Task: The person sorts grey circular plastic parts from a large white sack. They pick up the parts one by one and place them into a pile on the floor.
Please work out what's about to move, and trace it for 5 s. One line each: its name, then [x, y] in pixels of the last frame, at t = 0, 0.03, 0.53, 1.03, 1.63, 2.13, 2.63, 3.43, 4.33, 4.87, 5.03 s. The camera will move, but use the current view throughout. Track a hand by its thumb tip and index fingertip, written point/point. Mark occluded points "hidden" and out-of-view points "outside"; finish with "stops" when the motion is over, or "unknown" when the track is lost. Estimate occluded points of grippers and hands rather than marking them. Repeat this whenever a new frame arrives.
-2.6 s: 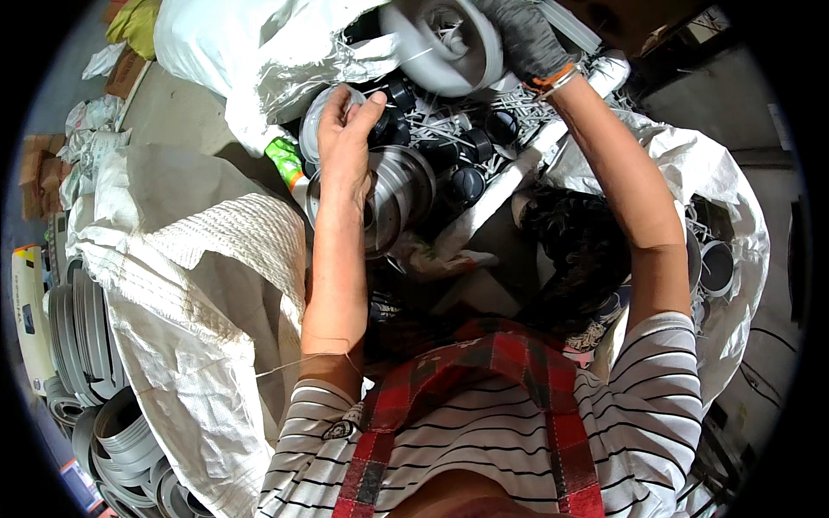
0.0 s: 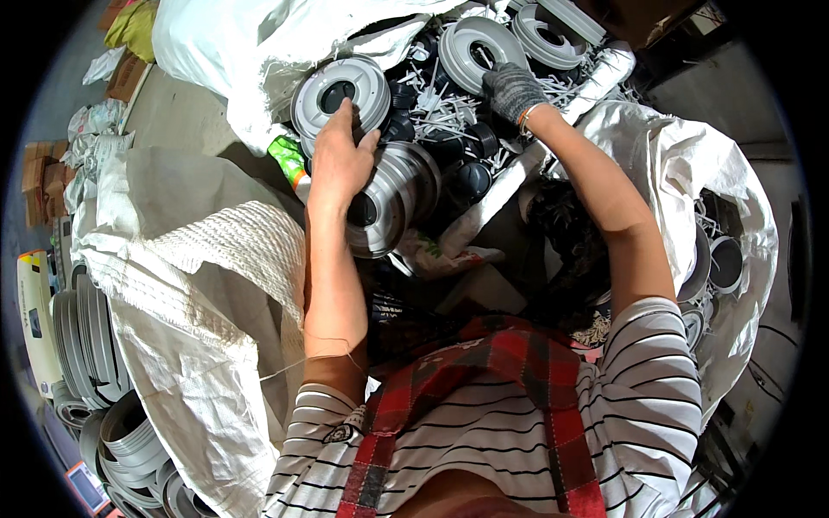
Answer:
grey plastic ring lid: [341, 101] [342, 101] [326, 122] stops
grey plastic ring lid: [482, 56] [483, 56] [357, 88] [358, 94] [428, 113] [442, 87] [352, 81] [345, 85] stops
grey plastic ring lid: [548, 38] [548, 38] [548, 38] [548, 38] [548, 38] [548, 38] [551, 36] [413, 94] [416, 94] [422, 105] [427, 107]
black threaded cap: hidden hidden hidden [446, 41] [438, 117] [388, 96] [345, 81] [337, 83] stops
black threaded cap: hidden hidden hidden hidden hidden hidden hidden hidden [433, 87] [441, 105] [445, 110]
left hand: [373, 133]/[347, 100] [378, 129]/[350, 99] [344, 99]/[345, 86] [369, 92]/[363, 83] [408, 113]/[418, 99] [442, 169]/[431, 104] [383, 126]/[362, 91] [419, 106]/[411, 102] [416, 105]/[417, 92] [413, 119]/[412, 97] [414, 114]/[417, 96]
right hand: [483, 88]/[493, 79] [483, 88]/[493, 79] [448, 57]/[452, 36] [433, 68]/[446, 23] [431, 144]/[422, 88] [462, 76]/[442, 79] [536, 50]/[544, 45] [502, 44]/[502, 39] [434, 115]/[434, 55] [432, 135]/[424, 65] [442, 137]/[426, 69]

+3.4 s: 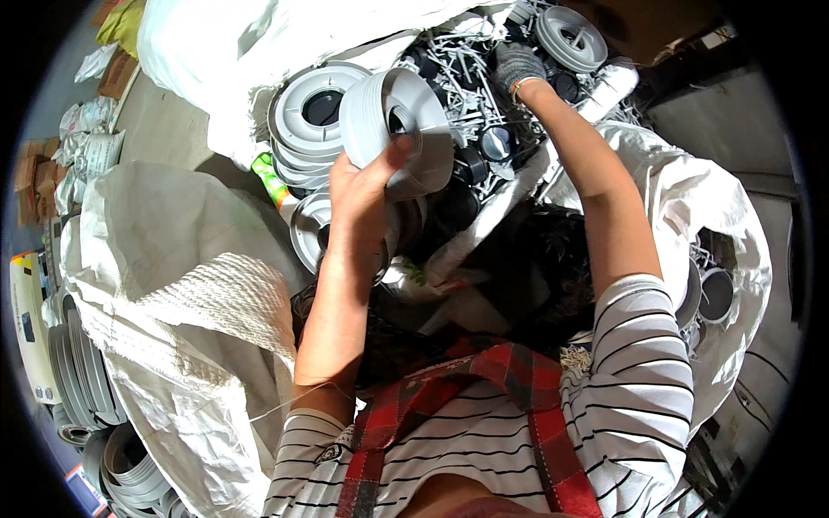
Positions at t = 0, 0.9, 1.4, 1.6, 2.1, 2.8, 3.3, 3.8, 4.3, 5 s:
grey plastic ring lid: [396, 132] [400, 128] [407, 137] [411, 139] [452, 110] [354, 75] [441, 156] stops
grey plastic ring lid: [570, 39] [570, 39] [570, 39] [570, 39] [570, 39] [570, 39] [569, 36] [432, 105] [318, 100] [372, 147]
black threaded cap: hidden [419, 126] [426, 147] [431, 153] [432, 109] [342, 74] [370, 87] [397, 101] [422, 115] [422, 115]
left hand: [403, 143]/[396, 134] [398, 150]/[401, 129] [395, 166]/[396, 134] [395, 162]/[402, 133] [440, 205]/[425, 131] [364, 162]/[354, 106] [382, 147]/[371, 110] [439, 146]/[434, 131] [375, 118]/[345, 106] [374, 144]/[382, 118]
right hand: [499, 57]/[499, 52] [420, 153]/[422, 83] [417, 176]/[410, 94] [427, 177]/[413, 101] [445, 129]/[427, 110] [481, 60]/[480, 47] [557, 49]/[557, 44] [493, 123]/[474, 114] [471, 81]/[478, 72] [411, 141]/[426, 108]

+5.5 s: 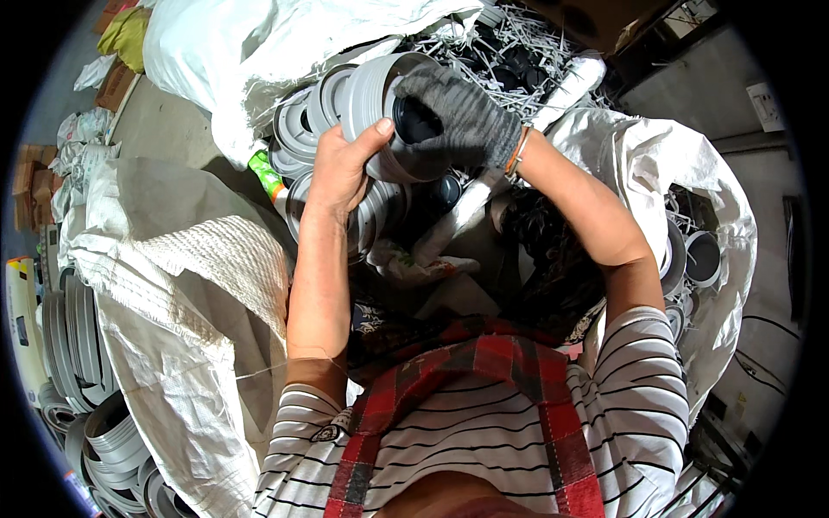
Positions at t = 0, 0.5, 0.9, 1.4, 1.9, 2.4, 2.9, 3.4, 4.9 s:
grey plastic ring lid: [398, 117] [395, 111] [431, 94] [367, 66] [358, 75] stops
grey plastic ring lid: hidden hidden hidden outside outside [524, 34] [355, 79] [343, 96] [435, 86]
black threaded cap: [416, 119] [409, 117] [411, 88] [367, 69] stops
left hand: [385, 121]/[389, 113] [385, 138]/[388, 125] [399, 163]/[402, 103] [363, 146]/[345, 96] [365, 145]/[352, 103] [406, 139]/[391, 107] [315, 115]/[337, 91] [318, 109]/[333, 97] [410, 176]/[396, 95]
right hand: [413, 141]/[400, 83] [403, 138]/[397, 91] [421, 96]/[405, 88] [486, 12]/outside [481, 13]/outside [528, 16]/outside [488, 38]/[479, 22] [485, 27]/[494, 28] [444, 77]/[421, 64]

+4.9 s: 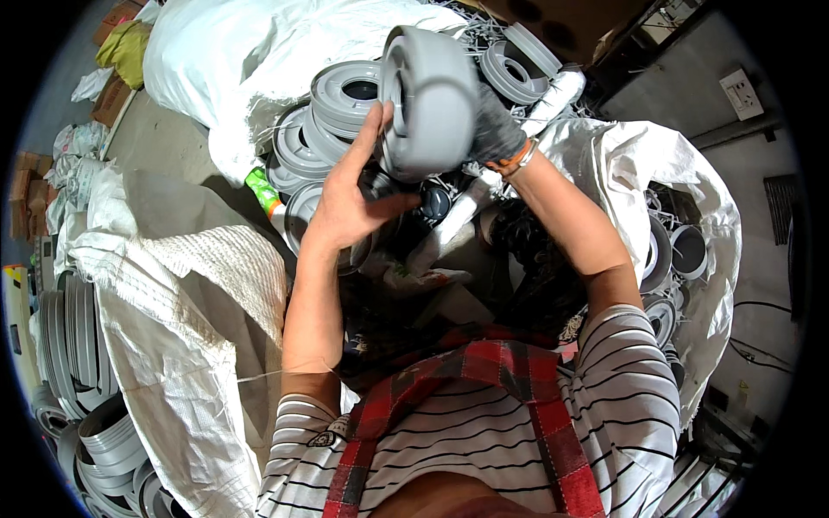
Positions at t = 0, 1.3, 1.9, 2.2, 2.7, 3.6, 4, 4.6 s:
grey plastic ring lid: [427, 101] [523, 104] stops
grey plastic ring lid: [514, 73] [380, 91] [380, 90] [406, 109] [426, 134] [345, 63] [309, 71] [309, 71]
grey plastic ring lid: [534, 49] [534, 49] [534, 49] [534, 49] [534, 49] [534, 49] [517, 55] [397, 101]
black threaded cap: hidden hidden [493, 45] [430, 112] [437, 139] [331, 55] hidden hidden
left hand: [405, 185]/[392, 109] [370, 111]/[374, 101] [369, 110]/[383, 106] [400, 124]/[410, 110] [403, 145]/[426, 132] [375, 123]/[335, 68] [350, 116]/[328, 82] [382, 118]/[394, 110]
right hand: [434, 94]/[413, 83] [451, 73]/[452, 66] [482, 40]/[488, 32] [431, 136]/[426, 79] [454, 161]/[414, 119] [470, 70]/[471, 65] [504, 59]/[511, 54] [469, 98]/[462, 91]

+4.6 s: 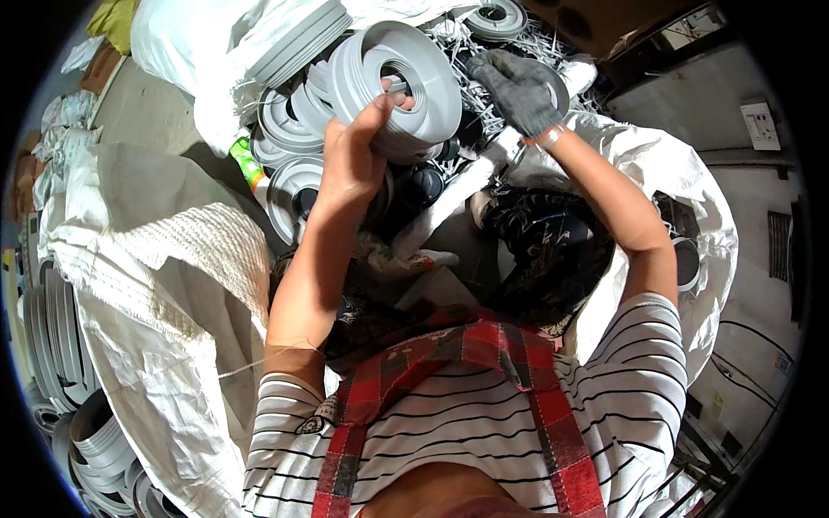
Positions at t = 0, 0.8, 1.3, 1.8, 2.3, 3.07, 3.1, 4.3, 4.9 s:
grey plastic ring lid: [395, 88] [405, 104] [409, 114] [446, 91] [436, 59] [458, 28] stops
grey plastic ring lid: [496, 18] [496, 18] [496, 18] [496, 18] [496, 18] [511, 18] [515, 17] [355, 81] [420, 104]
black threaded cap: hidden [437, 80] [420, 120] [416, 87] [412, 54] hidden hidden hidden [461, 35]
black threaded cap: hidden hidden hidden hidden hidden hidden hidden [451, 49] [444, 72]
left hand: [377, 98]/[391, 88] [400, 116]/[417, 103] [389, 119]/[400, 112] [426, 160]/[419, 105] [385, 131]/[410, 73] [326, 91]/[304, 56] [327, 90]/[305, 57] [346, 83]/[357, 72] [422, 110]/[425, 101]
right hand: [474, 80]/[468, 72] [455, 62]/[461, 49] [423, 145]/[405, 87] [443, 85]/[422, 77] [446, 59]/[427, 53] [486, 30]/[498, 21] [489, 25]/[501, 19] [454, 75]/[469, 54] [432, 75]/[446, 73]

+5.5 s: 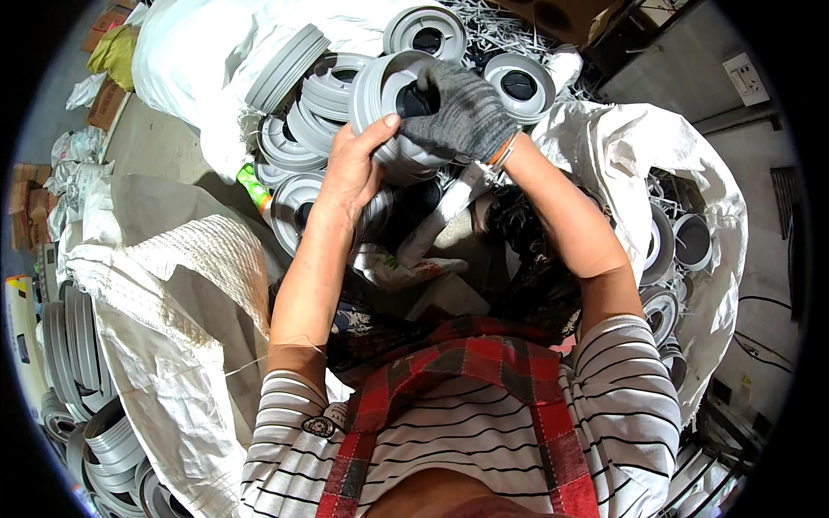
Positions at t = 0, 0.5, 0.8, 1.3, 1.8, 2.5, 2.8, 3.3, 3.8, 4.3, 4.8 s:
grey plastic ring lid: [273, 174] [273, 174] [273, 174] [273, 174] [277, 168] [282, 160] [281, 152] [283, 142] [271, 156] [184, 48] hidden
grey plastic ring lid: [285, 140] [285, 140] [285, 140] [285, 140] [290, 139] [298, 139] [298, 137] [302, 134] [317, 124] [295, 26] hidden
grey plastic ring lid: [315, 128] [315, 128] [315, 128] [315, 128] [315, 128] [315, 128] [325, 115] [324, 116] [349, 106] [391, 2] hidden
grey plastic ring lid: [334, 84] [334, 84] [334, 84] [334, 84] [334, 84] [334, 84] [348, 80] [351, 85] [384, 72] outside hidden
grey plastic ring lid: [288, 69] [288, 69] [288, 69] [288, 69] [292, 65] [379, 59] [383, 58] [395, 60] [434, 50] outside hidden
grey plastic ring lid: [403, 114] [403, 117] [402, 96] [414, 100] [462, 65] [421, 73] [423, 68] [434, 65] [475, 63] [593, 35] hidden
black threaded cap: hidden hidden hidden hidden hidden [296, 130] [299, 128] [308, 127] [327, 116] hidden hidden
black threaded cap: [416, 102] [414, 123] [434, 106] hidden hidden hidden hidden hidden hidden hidden hidden
left hand: [393, 116]/[401, 110] [387, 126]/[394, 112] [424, 159]/[409, 125] [405, 183]/[406, 114] [244, 87]/[267, 96] [262, 113]/[260, 122] [268, 141]/[278, 149] [283, 142]/[273, 144] [307, 134]/[282, 132] [310, 57]/[210, 57] unknown
right hand: [413, 122]/[423, 84] [418, 142]/[398, 90] [422, 93]/[412, 85] [428, 95]/[416, 74] [462, 72]/[455, 53] [431, 82]/[417, 64] [424, 84]/[421, 57] [433, 77]/[430, 58] [486, 67]/[475, 65] [587, 46]/[563, 25] unknown

